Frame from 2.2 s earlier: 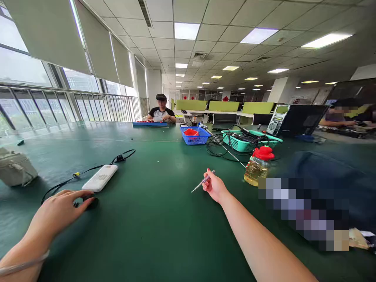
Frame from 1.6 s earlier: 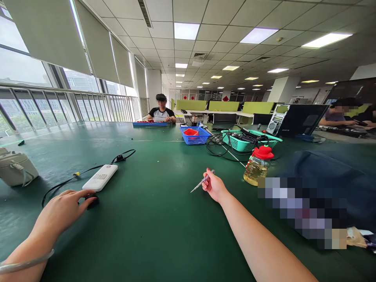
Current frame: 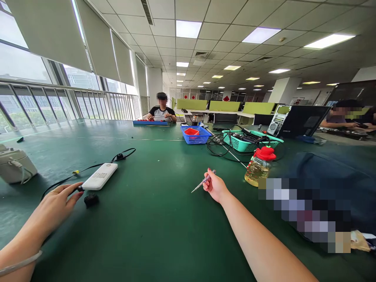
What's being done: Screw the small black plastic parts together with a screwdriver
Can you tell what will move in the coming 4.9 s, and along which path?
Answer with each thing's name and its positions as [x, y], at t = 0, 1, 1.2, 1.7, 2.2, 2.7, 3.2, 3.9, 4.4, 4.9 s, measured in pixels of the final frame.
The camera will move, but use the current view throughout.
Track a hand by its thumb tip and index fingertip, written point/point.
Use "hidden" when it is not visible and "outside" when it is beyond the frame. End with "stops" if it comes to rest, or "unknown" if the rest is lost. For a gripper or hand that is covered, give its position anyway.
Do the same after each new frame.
slim screwdriver: [203, 182] [203, 182] [203, 181] [202, 182] [201, 184] [199, 187] [192, 197] [189, 205] stops
round black plastic housing: [91, 201] [90, 198] [91, 199] [172, 191] [179, 187] stops
right hand: [206, 166]/[207, 177] [207, 166]/[207, 177] [207, 166]/[206, 176] [203, 167]/[204, 177] [201, 169]/[202, 179] [193, 184]/[194, 192] [185, 197]/[187, 201] [182, 207]/[185, 207] stops

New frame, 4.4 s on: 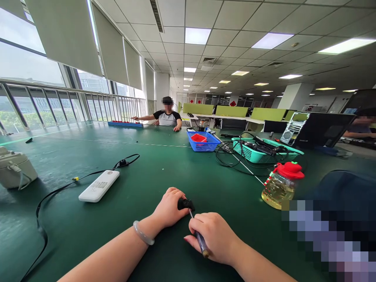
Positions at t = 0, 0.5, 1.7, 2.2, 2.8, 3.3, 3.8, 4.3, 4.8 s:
slim screwdriver: [199, 236] [200, 235] [199, 235] [201, 233] [201, 224] [202, 224] [202, 222] [201, 228] [201, 230]
right hand: [190, 237]/[195, 236] [190, 235]/[195, 234] [192, 236]/[195, 235] [188, 237]/[196, 231] [191, 230]/[193, 225] [195, 221]/[194, 224] [197, 219]/[197, 223] [195, 224]/[199, 230] [194, 226]/[198, 231]

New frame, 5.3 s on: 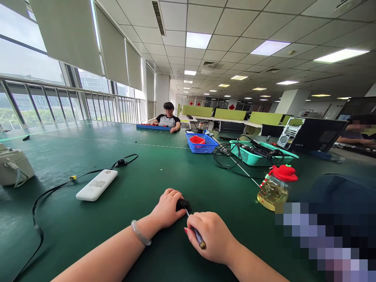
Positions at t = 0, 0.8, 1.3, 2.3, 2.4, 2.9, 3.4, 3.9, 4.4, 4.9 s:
slim screwdriver: [196, 232] [202, 212] [195, 226] [198, 223] [196, 233] [199, 221] [205, 212] [196, 231] [199, 225] [196, 231]
right hand: [190, 227]/[192, 232] [196, 207]/[195, 211] [188, 225]/[189, 226] [196, 223]/[192, 225] [193, 232]/[190, 232] [194, 218]/[195, 223] [198, 208]/[202, 213] [191, 229]/[191, 230] [194, 221]/[194, 226] [189, 230]/[191, 230]

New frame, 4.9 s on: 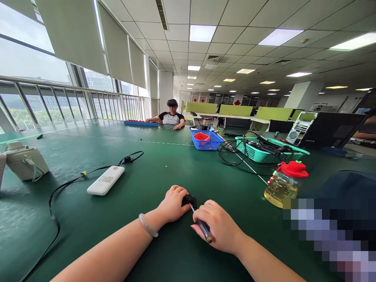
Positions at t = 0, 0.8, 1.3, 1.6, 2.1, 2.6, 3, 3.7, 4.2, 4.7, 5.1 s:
slim screwdriver: [201, 225] [207, 207] [198, 229] [204, 219] [200, 231] [203, 224] [204, 221] [208, 211] [213, 191] [213, 196] [213, 199]
small black plastic insert: hidden hidden hidden hidden hidden hidden hidden [191, 193] [200, 189] stops
right hand: [194, 223]/[196, 224] [206, 205]/[203, 210] [195, 233]/[195, 230] [198, 216]/[199, 220] [194, 233]/[197, 233] [192, 229]/[198, 225] [198, 218]/[200, 224] [203, 206]/[204, 213] [212, 190]/[208, 190] [210, 190]/[207, 198] [212, 191]/[210, 202]

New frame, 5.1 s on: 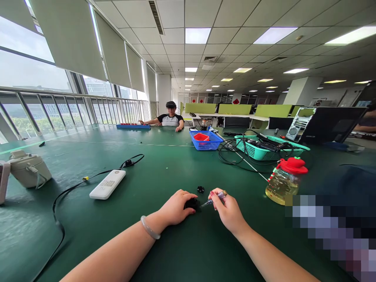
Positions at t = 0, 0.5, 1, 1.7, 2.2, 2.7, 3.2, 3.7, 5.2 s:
slim screwdriver: [214, 199] [208, 212] [205, 215] [209, 204] [209, 203] [216, 189] [215, 190] [213, 191] [217, 194]
left hand: [193, 211]/[198, 197] [194, 211]/[197, 197] [194, 211]/[197, 197] [195, 213]/[198, 197] [192, 203]/[199, 194] [180, 195]/[189, 188] [186, 195]/[189, 192] [188, 200]/[193, 194] [189, 203]/[192, 199]
right hand: [212, 191]/[211, 202] [203, 208]/[203, 216] [198, 213]/[197, 218] [204, 201]/[203, 208] [204, 200]/[202, 206] [214, 190]/[211, 186] [212, 190]/[209, 188] [211, 190]/[208, 192] [227, 183]/[220, 191]

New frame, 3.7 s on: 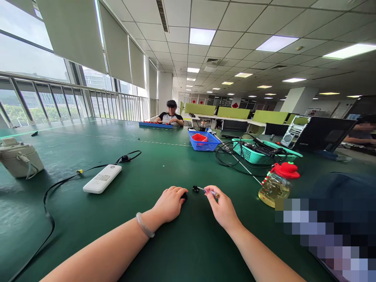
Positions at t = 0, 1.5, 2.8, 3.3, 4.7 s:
round black plastic housing: [184, 197] [183, 200] [96, 201] stops
small black plastic insert: [196, 190] hidden [98, 189] [92, 193] hidden
left hand: [184, 198]/[189, 193] [185, 201]/[187, 198] [96, 186]/[100, 181] [89, 192]/[96, 189] [99, 201]/[101, 186]
right hand: [207, 190]/[204, 192] [223, 183]/[216, 191] [219, 184]/[212, 191] stops

